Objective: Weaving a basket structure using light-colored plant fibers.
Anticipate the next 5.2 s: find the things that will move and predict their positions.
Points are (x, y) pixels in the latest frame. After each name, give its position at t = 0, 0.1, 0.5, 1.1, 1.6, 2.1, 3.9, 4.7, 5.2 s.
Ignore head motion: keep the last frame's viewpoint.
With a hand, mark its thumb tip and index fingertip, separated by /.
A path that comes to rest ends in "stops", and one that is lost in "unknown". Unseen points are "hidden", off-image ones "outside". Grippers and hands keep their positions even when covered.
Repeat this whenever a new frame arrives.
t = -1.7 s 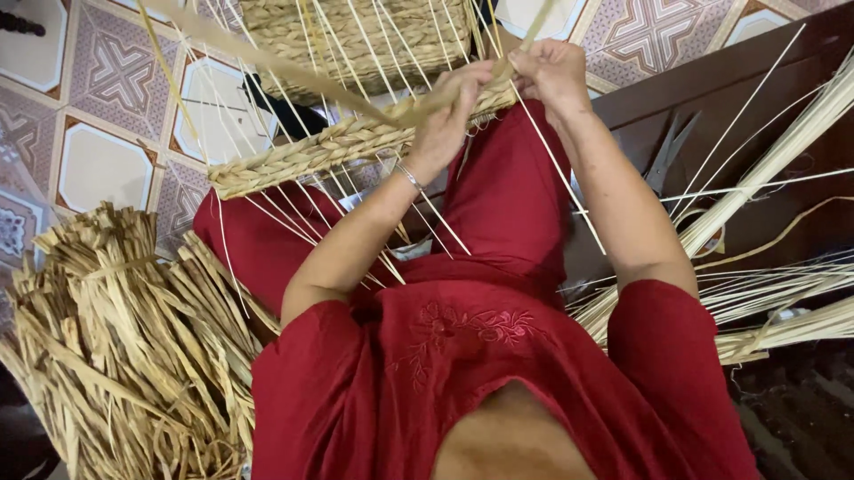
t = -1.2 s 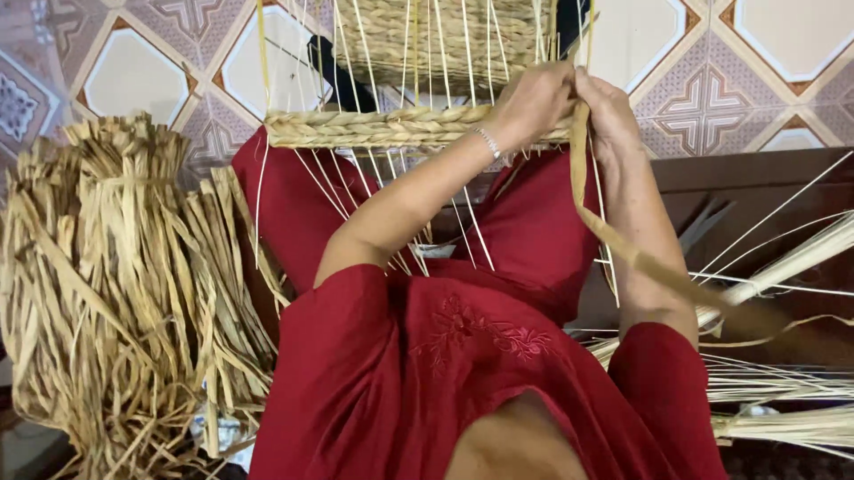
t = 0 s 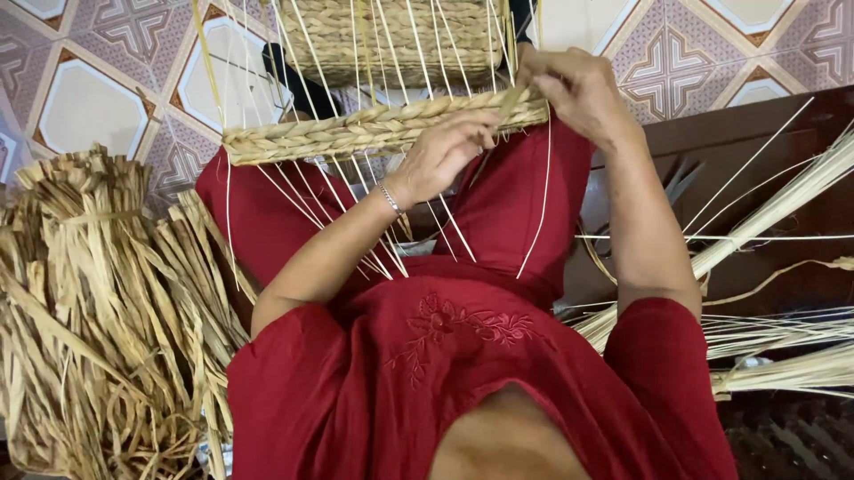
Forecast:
woven basket panel with thin spokes: (384, 129) (388, 131) (380, 132) (385, 138) (381, 135) (383, 138) (394, 132) (411, 141) (396, 148)
long flat dried fiber strand: (512, 100) (516, 105) (523, 54) (469, 91) (467, 111) (485, 104) (476, 174) (465, 180) (465, 198)
thick tan dried fiber strand: hidden hidden hidden hidden hidden hidden hidden (239, 208) (364, 141)
left hand: (472, 133)/(486, 140) (479, 130)/(496, 133) (506, 66)/(502, 56) (454, 101)/(445, 77) (439, 132)/(431, 128) (473, 94)/(459, 97) (172, 241)/(170, 245) (299, 109)/(295, 106) (517, 110)/(509, 103)
right hand: (533, 82)/(523, 67) (529, 77)/(522, 69) (537, 80)/(534, 63) (516, 87)/(505, 73) (532, 60)/(534, 65) (521, 102)/(505, 86) (531, 76)/(539, 74) (545, 88)/(552, 83) (532, 120)/(536, 119)

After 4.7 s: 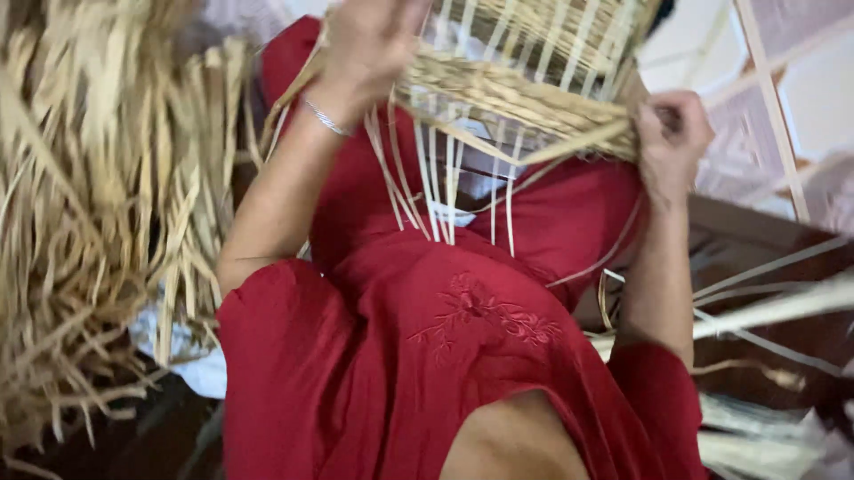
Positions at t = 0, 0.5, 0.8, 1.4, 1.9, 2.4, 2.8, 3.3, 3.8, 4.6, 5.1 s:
woven basket panel with thin spokes: (487, 96) (486, 95) (480, 95) (493, 102) (488, 103) (498, 104) (498, 101) (504, 102) (501, 106) (492, 107) (494, 104)
long flat dried fiber strand: (520, 160) (531, 177) (519, 175) (530, 99) (414, 127) (479, 171) (469, 178) (531, 140) (597, 60) (524, 148) (544, 104)
thick tan dried fiber strand: (304, 77) (459, 72) (453, 63) (500, 23) (507, 3) (505, 6) (440, 108) (462, 81) (477, 64) (450, 59) (480, 172)
left hand: outside (614, 115)/(612, 104) (605, 123)/(607, 117) (584, 65)/(585, 52) (596, 72)/(589, 79) (559, 94)/(573, 42) (507, 100)/(514, 108) (540, 137)/(542, 103) (581, 90)/(589, 80) (558, 95)/(577, 112) (534, 106)/(536, 88)
right hand: (645, 107)/(653, 105) (633, 131)/(640, 131) (636, 108)/(635, 113) (603, 122)/(606, 98) (617, 107)/(615, 101) (592, 116)/(598, 107) (612, 92)/(611, 98) (611, 90)/(607, 72) (594, 107)/(598, 102) (589, 92)/(591, 87) (587, 90)/(586, 96)

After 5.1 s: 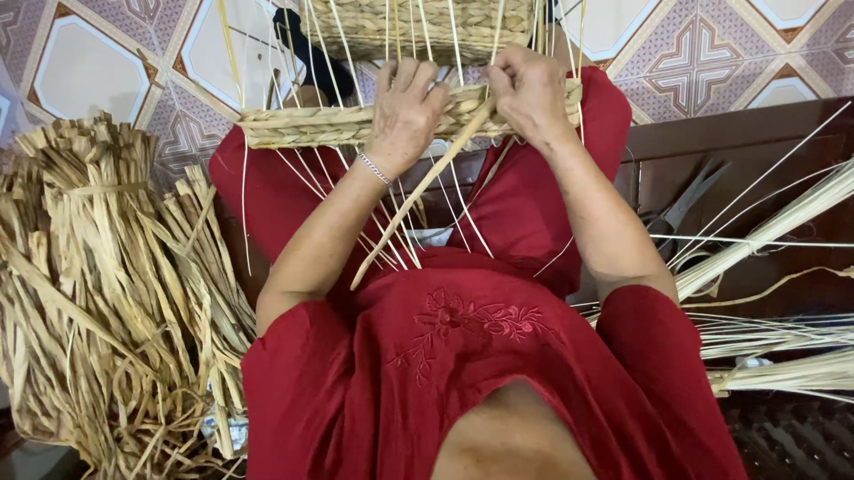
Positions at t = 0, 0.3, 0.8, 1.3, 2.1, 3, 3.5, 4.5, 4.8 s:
woven basket panel with thin spokes: (411, 117) (415, 115) (414, 120) (418, 117) (420, 117) (424, 122) (425, 120) (429, 119) (423, 123)
long flat dried fiber strand: (456, 99) (463, 95) (315, 165) (427, 165) (264, 237) hidden hidden hidden hidden
thick tan dried fiber strand: (424, 183) (420, 179) (428, 39) (377, 81) (440, 99) (431, 47) (442, 123) (378, 122) (420, 73)
left hand: (449, 104)/(443, 88) (470, 160)/(451, 79) (456, 62)/(450, 70) (466, 93)/(473, 95) (444, 123)/(431, 95) (443, 64)/(445, 65) (432, 89)/(421, 45) (418, 103)/(424, 93) (430, 82)/(430, 91)
right hand: (490, 69)/(492, 75) (495, 67)/(498, 19) (485, 82)/(479, 76) (477, 77)/(479, 72) (472, 65)/(493, 18) (474, 83)/(472, 84) (466, 81)/(462, 87) (445, 81)/(448, 71) (446, 98)/(442, 94)

